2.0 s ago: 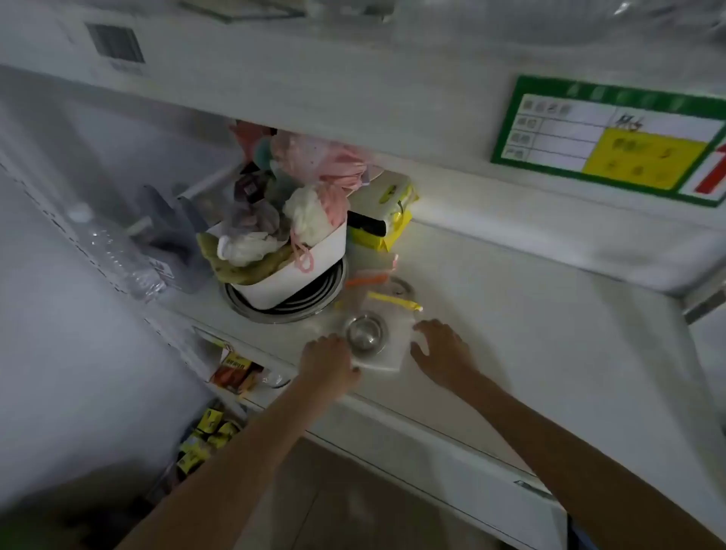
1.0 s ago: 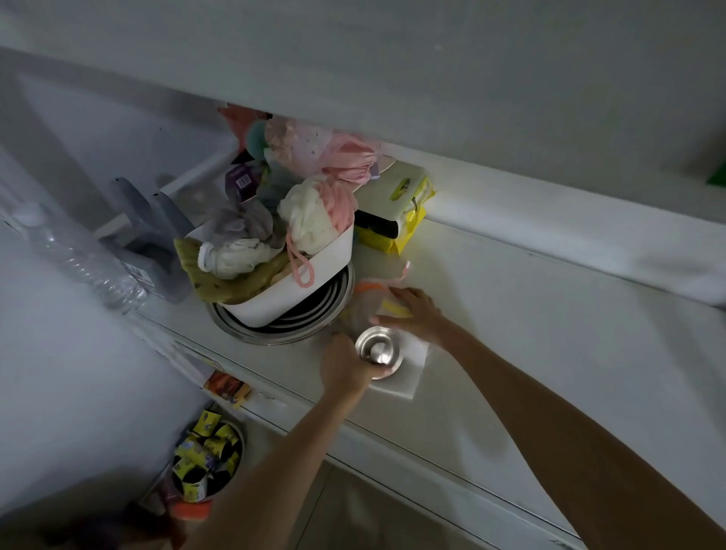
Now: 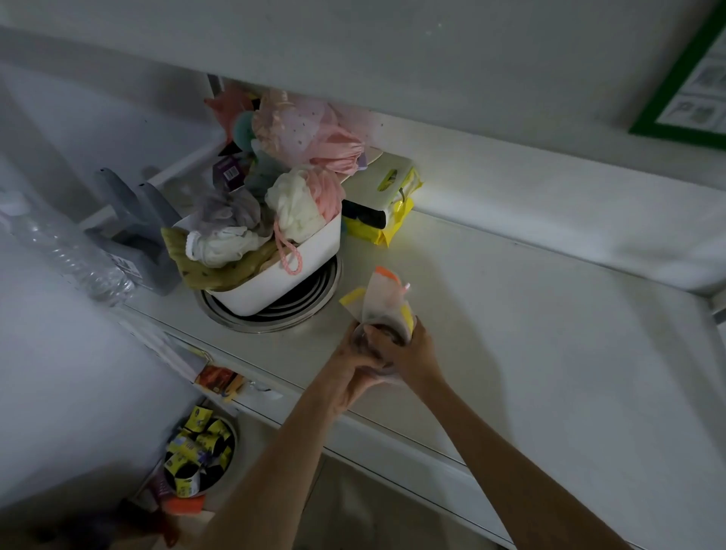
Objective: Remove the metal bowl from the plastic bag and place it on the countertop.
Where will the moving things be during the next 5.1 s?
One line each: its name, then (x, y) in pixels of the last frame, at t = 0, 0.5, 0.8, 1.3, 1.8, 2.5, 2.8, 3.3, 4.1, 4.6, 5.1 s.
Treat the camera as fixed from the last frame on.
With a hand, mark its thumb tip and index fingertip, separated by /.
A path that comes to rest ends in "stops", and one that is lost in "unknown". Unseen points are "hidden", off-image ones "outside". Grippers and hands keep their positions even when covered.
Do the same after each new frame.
small metal bowl: hidden hidden hidden (540, 460) (524, 304) stops
medium metal bowl: (377, 344) (441, 439) (483, 491) (483, 518) (445, 497) (473, 445) (475, 438) (502, 437) (559, 375) (520, 356) (522, 356)
translucent bag with yellow trim: (399, 336) (470, 438) (523, 496) (511, 511) (468, 488) (507, 441) (508, 428) (527, 411) (485, 369) (465, 388) (540, 418)
translucent bag with orange trim: (383, 296) (451, 367) (490, 396) (490, 418) (451, 403) (475, 361) (461, 369) (481, 360) (444, 328) (429, 335) (548, 348)
translucent bag with pink trim: (436, 316) (488, 360) (533, 396) (494, 375) hidden hidden hidden hidden hidden hidden hidden
translucent bag with yellow trim: (354, 302) (408, 369) (443, 399) (432, 417) (398, 403) (422, 368) (415, 382) (438, 368) (414, 335) (396, 342) (489, 340)
left hand: (393, 363)/(390, 318) (458, 418)/(455, 399) (502, 450)/(490, 428) (497, 478)/(493, 444) (443, 474)/(450, 428) (464, 398)/(467, 381) (471, 403)/(460, 391) (493, 394)/(481, 393) (460, 356)/(456, 348) (439, 365)/(436, 354) (548, 402)/(539, 402)
right hand: (365, 332)/(390, 318) (431, 455)/(424, 395) (533, 433)/(521, 414) (545, 442)/(516, 431) (534, 312)/(536, 316) (552, 401)/(541, 400) (510, 449)/(556, 409) (500, 438)/(503, 402) (564, 373)/(557, 382) (536, 353)/(535, 356) (536, 392)/(538, 397)

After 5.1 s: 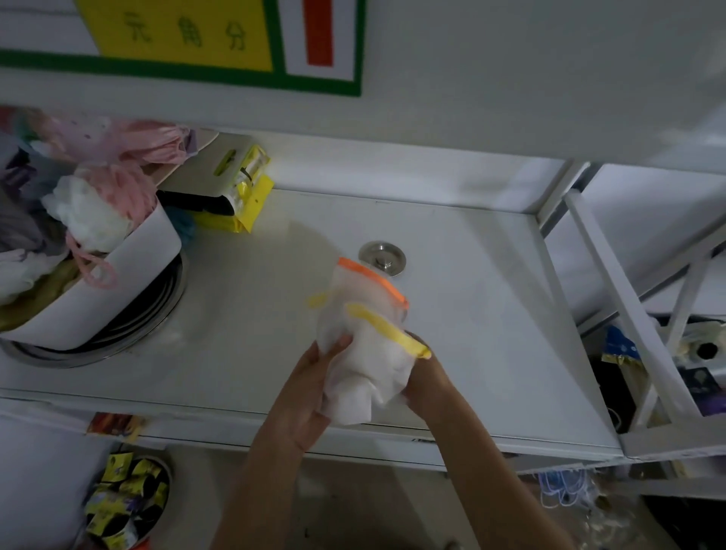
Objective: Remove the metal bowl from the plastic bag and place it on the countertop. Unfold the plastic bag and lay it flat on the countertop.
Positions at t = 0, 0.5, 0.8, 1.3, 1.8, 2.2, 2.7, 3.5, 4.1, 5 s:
large metal bowl: hidden hidden (372, 372) (378, 368) (389, 376) stops
translucent bag with yellow trim: (372, 361) (389, 374) (348, 370) (232, 339) (285, 336) (455, 314) (486, 332) (461, 291) (464, 285) (518, 278)
translucent bag with orange trim: (365, 296) (391, 312) (382, 324) (273, 312) (318, 304) (425, 263) (481, 276) (406, 318) (435, 308) (520, 333)
translucent bag with yellow trim: (320, 303) (340, 306) hidden hidden hidden (381, 268) (406, 298) (333, 318) (359, 308) (438, 296)
left hand: (369, 345)/(370, 347) (365, 340)/(360, 327) (340, 353)/(350, 342) (239, 342)/(257, 328) (297, 308)/(330, 304) (407, 305)/(405, 292) (444, 303)/(468, 302) (387, 304)/(389, 306) (417, 304)/(416, 301) (497, 333)/(477, 293)
right hand: (380, 337)/(375, 342) (391, 351)/(374, 344) (388, 363)/(385, 367) (394, 357)/(392, 352) (393, 346)/(395, 340) (445, 303)/(430, 298) (474, 312)/(468, 304) (464, 276)/(490, 258) (441, 297)/(445, 275) (506, 318)/(509, 312)

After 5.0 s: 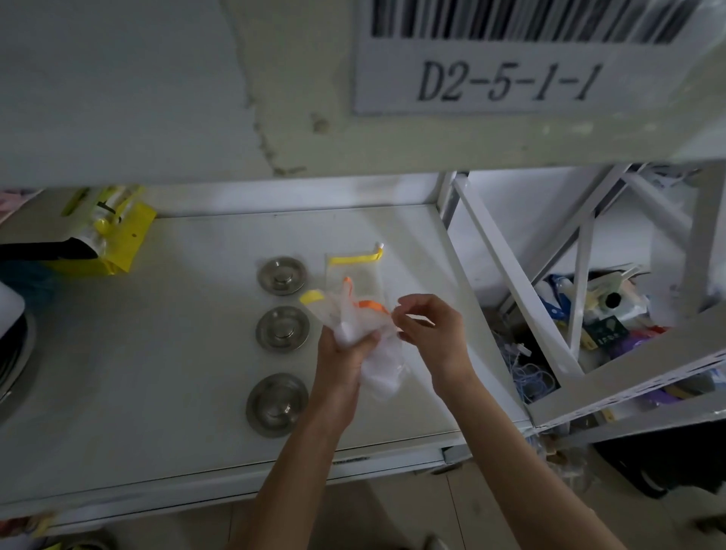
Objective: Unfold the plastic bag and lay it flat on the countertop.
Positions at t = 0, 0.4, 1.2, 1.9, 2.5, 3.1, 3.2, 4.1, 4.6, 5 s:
translucent bag with orange trim: (373, 340) (377, 331) (362, 387) (361, 378) stops
translucent bag with pink trim: hidden hidden (273, 331) (389, 339) (440, 380) (445, 370) stops
translucent bag with yellow trim: (321, 308) (327, 307) (203, 303) (339, 325) (329, 352) (376, 377) (382, 379) (428, 279) (418, 275) (418, 275)
left hand: (383, 336)/(364, 297) (382, 335)/(372, 311) (243, 296)/(254, 288) (368, 326)/(372, 318) (326, 321)/(348, 320) (384, 349)/(389, 339) (395, 352)/(396, 342) (423, 320)/(434, 317) (399, 329)/(380, 301) (396, 317)/(375, 288)
right hand: (396, 317)/(399, 310) (400, 317)/(397, 325) (380, 372)/(365, 347) (395, 298)/(367, 314) (454, 349)/(453, 374) (397, 330)/(368, 347) (388, 337)/(376, 342) (429, 291)/(428, 274) (408, 301)/(413, 272) (397, 305)/(401, 277)

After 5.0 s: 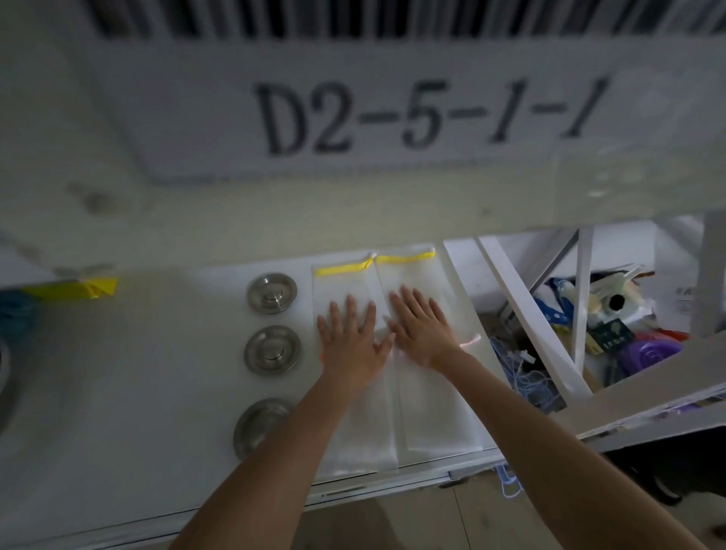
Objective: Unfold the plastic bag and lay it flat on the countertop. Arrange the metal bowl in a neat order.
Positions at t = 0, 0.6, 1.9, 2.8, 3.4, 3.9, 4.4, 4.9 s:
medium metal bowl: (272, 350) (272, 350) (272, 350) (272, 350) (258, 356) (253, 352) stops
left hand: (391, 334)/(369, 302) (373, 443)/(367, 401) (384, 424)/(370, 388) (359, 423)/(331, 376) (295, 447)/(234, 420) (299, 424)/(225, 405) stops
right hand: (392, 320)/(396, 290) (412, 419)/(415, 373) (379, 351)/(378, 334) (367, 364)/(370, 330) (264, 381)/(289, 326) (262, 374)/(288, 323) stops

